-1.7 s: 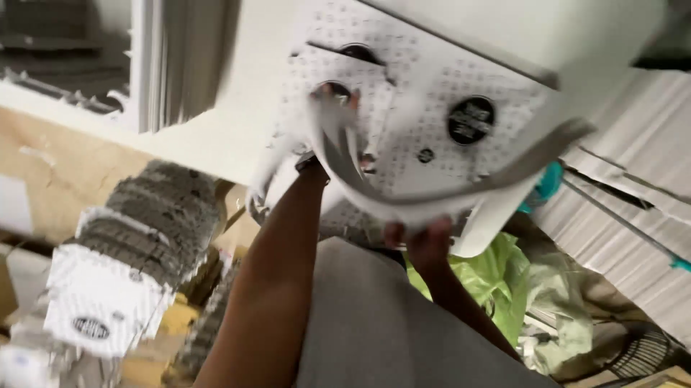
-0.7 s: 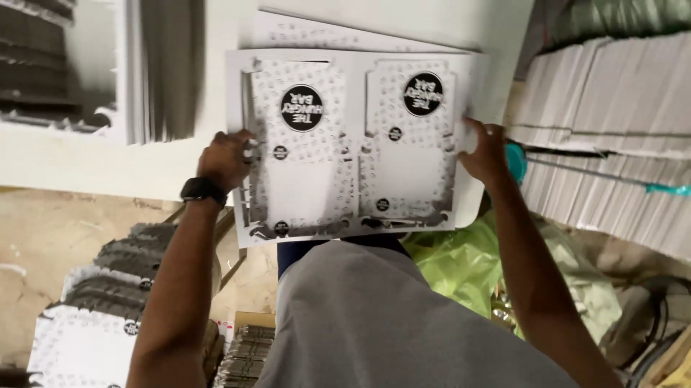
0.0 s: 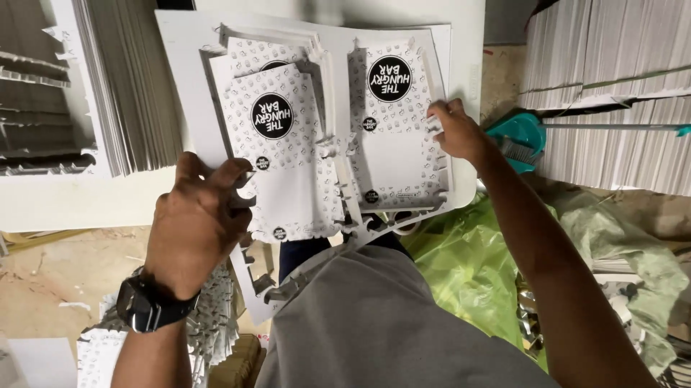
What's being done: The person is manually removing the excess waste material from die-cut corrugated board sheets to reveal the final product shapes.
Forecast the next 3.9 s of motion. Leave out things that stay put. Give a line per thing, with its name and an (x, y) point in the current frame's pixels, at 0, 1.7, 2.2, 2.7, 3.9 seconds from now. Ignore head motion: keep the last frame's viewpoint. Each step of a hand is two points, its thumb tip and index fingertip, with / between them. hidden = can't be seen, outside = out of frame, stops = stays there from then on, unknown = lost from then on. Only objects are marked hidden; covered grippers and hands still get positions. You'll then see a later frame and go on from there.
white die-cut waste frame bundle: (333, 156) outside outside outside outside
right hand: (434, 139)/(427, 117) (48, 48)/(21, 12) (32, 44)/(33, 11) (52, 58)/(55, 22) (153, 89)/(152, 44)

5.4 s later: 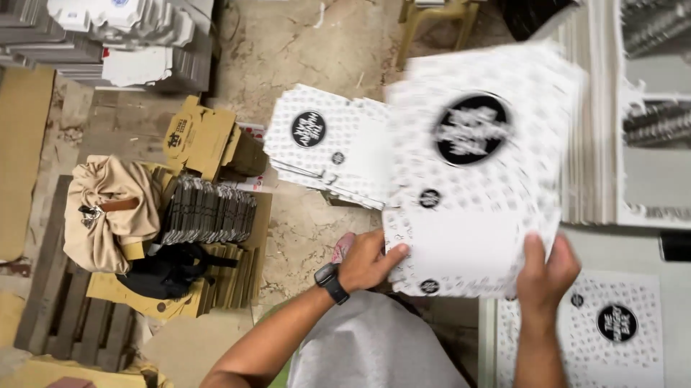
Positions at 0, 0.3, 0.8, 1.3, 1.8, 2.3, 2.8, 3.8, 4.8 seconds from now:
bunch of printed box blanks: (475, 178) (357, 133) (346, 127) stops
bundle of printed two-panel die-cut sheets: (583, 339) (583, 339) (583, 339) (605, 371) (609, 375) outside (601, 378) (589, 346) (600, 345)
left hand: (406, 245)/(404, 248) (368, 194)/(367, 209) (399, 234)/(394, 245) (511, 280)/(515, 258) (513, 281)/(506, 260) (606, 325)/(580, 307) (547, 303)/(528, 290) (496, 367)/(475, 352) (488, 371)/(475, 366)
right hand: (531, 234)/(529, 236) (406, 104)/(420, 86) (488, 379)/(497, 382) outside outside outside outside (503, 377)/(561, 372) (526, 380)/(571, 367)

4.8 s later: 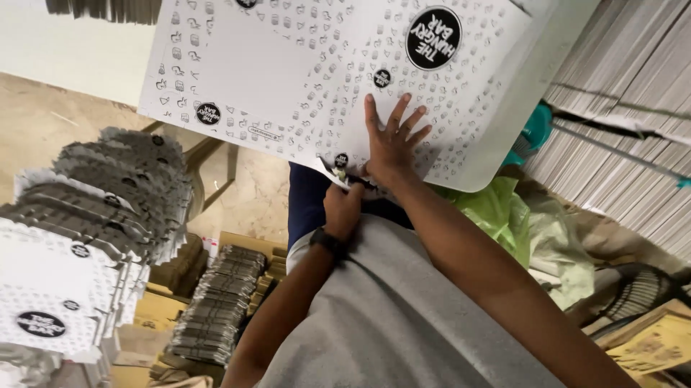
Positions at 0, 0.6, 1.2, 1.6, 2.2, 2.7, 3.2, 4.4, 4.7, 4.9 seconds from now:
bundle of printed two-panel die-cut sheets: (340, 59) (348, 55) (377, 62) (374, 61) (364, 48) (367, 51) (361, 56) (366, 48) (380, 40) (377, 38)
left hand: (356, 189)/(353, 193) (390, 187)/(432, 154) (387, 183)/(434, 147) (392, 183)/(435, 143) (379, 167)/(428, 137) (391, 182)/(427, 140) (469, 83)/(444, 12) (443, 124)/(442, 48) (441, 121)/(444, 43) (433, 89)/(442, 17)
right hand: (384, 139)/(367, 101) (403, 195)/(387, 195) (398, 193)/(374, 203) (396, 186)/(376, 204) (385, 188)/(378, 203) (437, 150)/(445, 149) (486, 68)/(487, 77) (482, 83)/(465, 114) (510, 80)/(481, 106) (508, 64)/(490, 72)

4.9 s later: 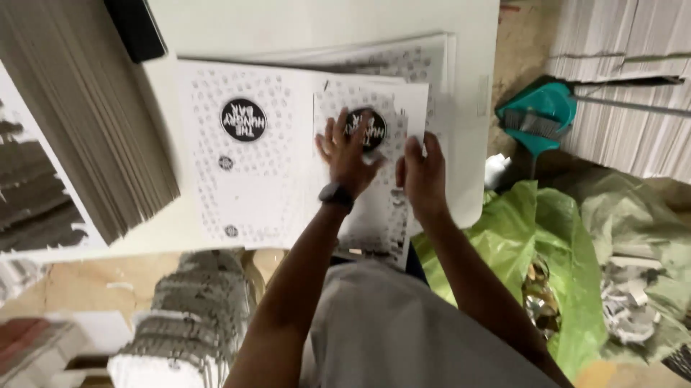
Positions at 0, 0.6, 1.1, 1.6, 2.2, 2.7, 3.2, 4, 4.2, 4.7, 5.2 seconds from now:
bundle of printed two-panel die-cut sheets: (304, 162) (325, 182) (311, 184) (310, 184) (269, 245) (304, 189) (318, 199) (323, 200) (319, 202) (320, 195) (317, 187)
left hand: (381, 162)/(358, 114) (346, 122)/(336, 86) (335, 147)/(328, 139) (331, 141)/(324, 142) (274, 253)/(262, 258) (298, 196)/(286, 196) (299, 257)/(305, 260) (345, 259)/(331, 253) (351, 262)/(340, 256) (346, 261)/(336, 266) (318, 261)/(332, 283)
right hand: (410, 144)/(403, 150) (448, 144)/(444, 139) (342, 154)/(345, 172) (338, 181)/(351, 195) (336, 182)/(350, 193) (340, 180)/(348, 194) (334, 248)/(349, 252) (337, 261)/(358, 266) (339, 266)/(361, 266) (338, 258)/(356, 263) (351, 238)/(366, 246)

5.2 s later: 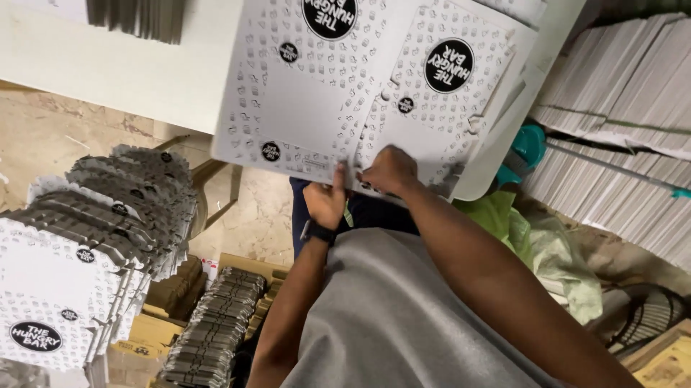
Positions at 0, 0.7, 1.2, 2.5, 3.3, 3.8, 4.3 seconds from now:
bundle of printed two-panel die-cut sheets: (373, 84) (386, 95) (424, 96) (432, 99) (423, 90) (247, 139) (247, 139)
bunch of printed box blanks: (437, 106) (437, 106) (437, 106) (432, 152) (528, 230) (458, 211) (350, 181)
thin white waste strip: hidden (504, 160) (484, 174) (500, 146) (554, 171) (480, 273) hidden
left hand: (341, 167)/(343, 199) (380, 190)/(361, 196) (424, 219)/(421, 205) (431, 197)/(416, 186) (414, 180)/(410, 180) (439, 214)/(429, 175) (167, 306)/(185, 270)
right hand: (366, 168)/(379, 180) (466, 192)/(472, 199) (455, 204)/(459, 200) (452, 197)/(449, 196) (572, 293)/(575, 270) unknown

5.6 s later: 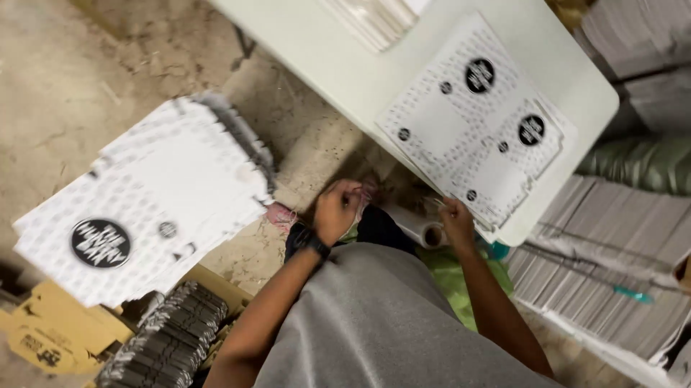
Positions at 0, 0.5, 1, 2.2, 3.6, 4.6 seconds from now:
bundle of printed two-panel die-cut sheets: (475, 129) (528, 115) (541, 109) (535, 88) (565, 96) (551, 91)
left hand: (357, 190)/(357, 186) (412, 160)/(398, 162) (423, 163)/(415, 172) (398, 153)/(381, 155) (433, 117)/(417, 122) (409, 168)/(405, 174)
right hand: (440, 208)/(445, 201) (440, 193)/(449, 170) (459, 185)/(473, 161) (425, 166)/(442, 111) (423, 134)/(425, 141) (416, 150)/(427, 162)

